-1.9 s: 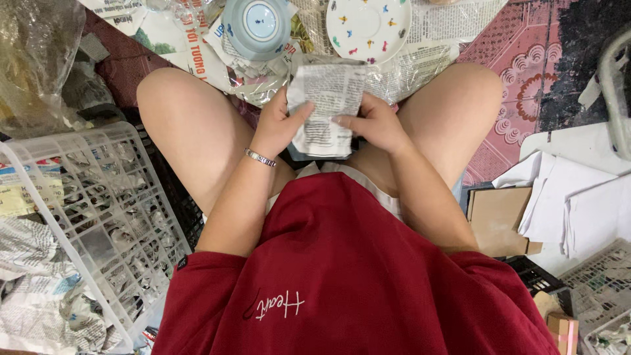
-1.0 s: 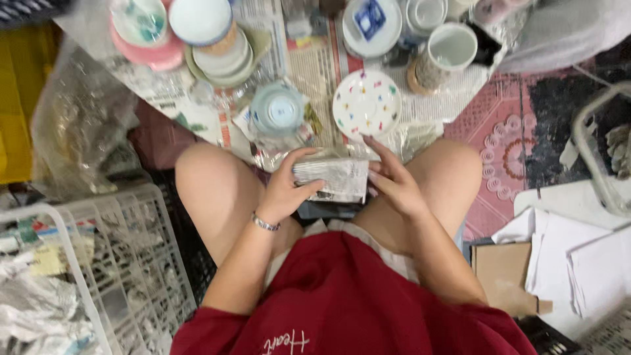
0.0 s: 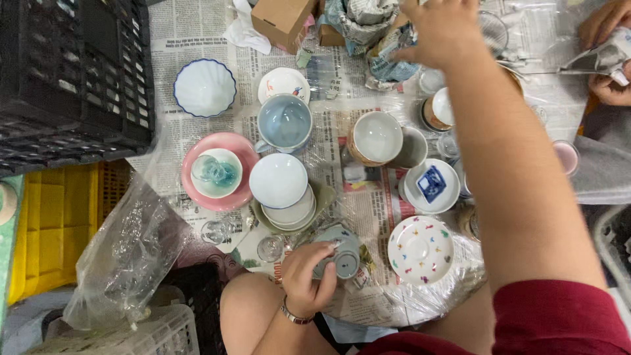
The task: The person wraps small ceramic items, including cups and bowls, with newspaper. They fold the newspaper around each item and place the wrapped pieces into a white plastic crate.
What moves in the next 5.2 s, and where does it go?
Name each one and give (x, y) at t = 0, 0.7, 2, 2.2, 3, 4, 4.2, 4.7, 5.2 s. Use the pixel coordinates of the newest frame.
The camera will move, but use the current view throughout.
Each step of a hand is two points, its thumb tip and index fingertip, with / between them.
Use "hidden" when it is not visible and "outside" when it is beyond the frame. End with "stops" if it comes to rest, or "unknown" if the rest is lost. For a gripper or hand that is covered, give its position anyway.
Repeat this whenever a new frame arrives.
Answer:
newspaper sheet with red and blue masthead: (390, 61) hidden outside (373, 345) (367, 338) (360, 333) (363, 331) (376, 345) outside
left hand: (328, 259)/(326, 248) (304, 280)/(297, 254) (342, 335)/(361, 322) (340, 332)/(357, 315) outside/(339, 313) (354, 349)/(336, 312) (355, 349)/(338, 312) (354, 354)/(346, 316) outside

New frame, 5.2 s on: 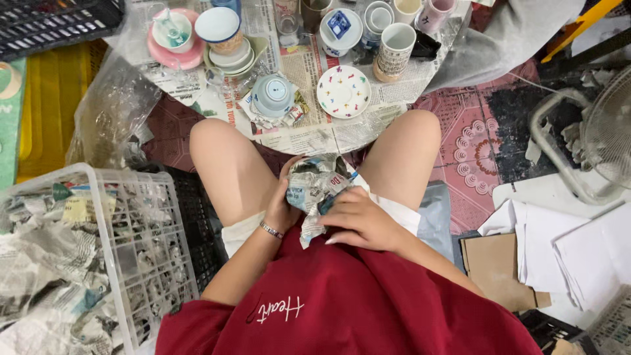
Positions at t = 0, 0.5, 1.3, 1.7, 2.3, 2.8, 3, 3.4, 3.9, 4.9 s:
newspaper sheet with red and blue masthead: (317, 187) (328, 209) (330, 212) (307, 177) (315, 182) (309, 167) (310, 166) (309, 158) (305, 168) (307, 172)
cream ceramic teacup: hidden hidden hidden hidden (336, 163) (342, 160) (348, 160) (350, 132) (357, 91) (341, 82)
left hand: (284, 177)/(300, 156) (294, 202)/(301, 180) (297, 197)/(308, 188) (262, 175)/(270, 170) (309, 181)/(304, 158) (280, 173)/(280, 162) (276, 173)/(276, 163) (271, 172)/(269, 163) (266, 171)/(264, 164) (287, 176)/(284, 168)
right hand: (333, 235)/(323, 219) (348, 214)/(361, 179) (344, 206)/(354, 161) (343, 175)/(348, 134) (341, 163)/(332, 128) (347, 164)/(336, 128) (348, 163)/(334, 130) (352, 137)/(340, 123) (363, 98)/(361, 89) (331, 162)/(335, 132)

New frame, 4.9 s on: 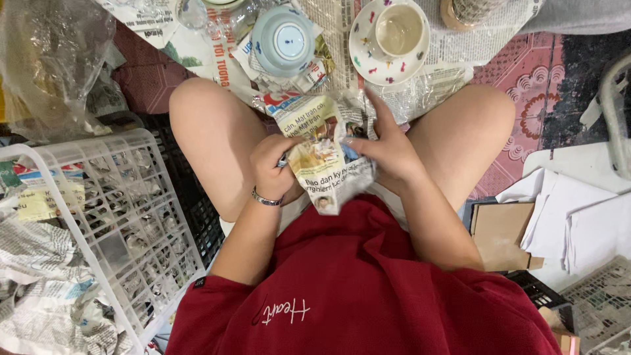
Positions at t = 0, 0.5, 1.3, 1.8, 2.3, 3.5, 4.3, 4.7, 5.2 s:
newspaper sheet with red and blue masthead: (323, 148) (363, 132) (322, 191) (333, 196) (333, 193) (321, 149) (321, 127) (312, 125) (321, 159)
left hand: (299, 150)/(296, 141) (257, 119)/(288, 109) (303, 144)/(325, 131) (276, 146)/(287, 130) (283, 139)/(290, 123) (315, 168)/(305, 136) (306, 158)/(302, 134) (289, 150)/(281, 135) (311, 177)/(311, 158)
right hand: (355, 140)/(367, 97) (413, 121)/(405, 103) (343, 175)/(329, 160) (368, 170)/(360, 161) (362, 169)/(353, 155) (394, 139)/(409, 86) (387, 135)/(388, 110) (403, 150)/(403, 137) (361, 179)/(365, 120)

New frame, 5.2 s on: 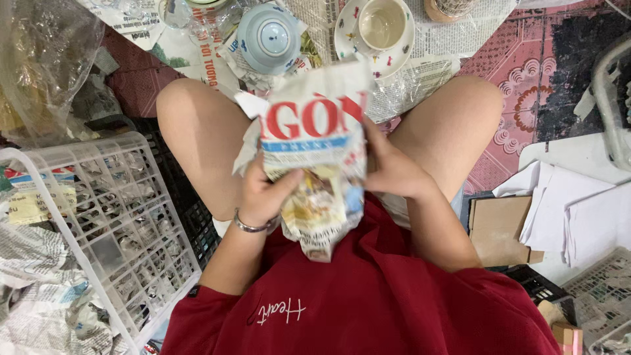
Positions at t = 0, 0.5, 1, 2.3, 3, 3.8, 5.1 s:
newspaper sheet with red and blue masthead: (312, 153) (367, 147) (375, 173) (341, 119) (351, 112) (343, 116) (338, 182)
left hand: (301, 171)/(301, 153) (355, 204)/(358, 191) (323, 198)/(326, 164) (300, 151)/(306, 135) (306, 154)/(304, 119) (297, 145)/(299, 126) (290, 156)/(293, 127)
right hand: (352, 173)/(354, 113) (363, 124)/(362, 88) (382, 113)/(374, 101) (372, 126)/(373, 95) (388, 122)/(390, 94) (386, 130)/(380, 119) (398, 151)/(391, 153)

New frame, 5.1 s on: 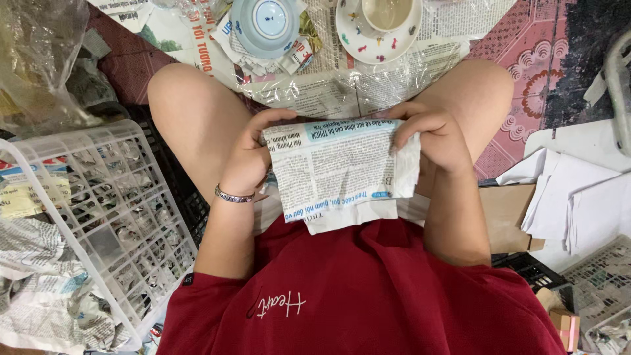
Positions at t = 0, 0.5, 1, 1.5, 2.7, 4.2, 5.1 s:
newspaper sheet with red and blue masthead: (341, 173) (330, 148) (338, 161) (341, 131) (349, 117) (335, 153) (338, 143)
left hand: (291, 144)/(294, 114) (299, 141)/(296, 99) (316, 160)/(329, 123) (314, 151)/(315, 121) (310, 144)/(315, 127) (324, 147)/(318, 145) (313, 153)/(307, 118)
right hand: (405, 140)/(398, 142) (400, 157)/(379, 140) (361, 157)/(349, 142) (358, 130)/(361, 112) (387, 131)/(383, 121) (362, 159)/(349, 130) (365, 133)/(360, 126)

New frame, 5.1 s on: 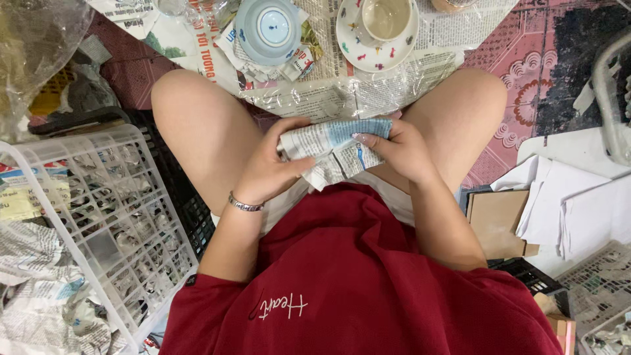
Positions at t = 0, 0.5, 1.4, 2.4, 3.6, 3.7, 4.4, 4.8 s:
newspaper sheet with red and blue masthead: (335, 148) (341, 141) (349, 155) (342, 131) (322, 142) (309, 131) (212, 43) (254, 40)
light blue ceramic bowl: (268, 29) (268, 29) (268, 29) (268, 29) (268, 29) (268, 29) (261, 26) (300, 10)
left hand: (311, 159)/(305, 124) (317, 147)/(308, 117) (317, 153)/(303, 107) (320, 141)/(327, 135) (311, 136)/(312, 121) (299, 131)/(296, 116) (189, 63)/(208, 48) (236, 43)/(254, 50)
right hand: (362, 139)/(357, 131) (367, 129)/(364, 122) (378, 133)/(373, 124) (361, 131)/(361, 95) (355, 140)/(336, 127) (354, 129)/(340, 111) (271, 70)/(273, 11) (301, 35)/outside

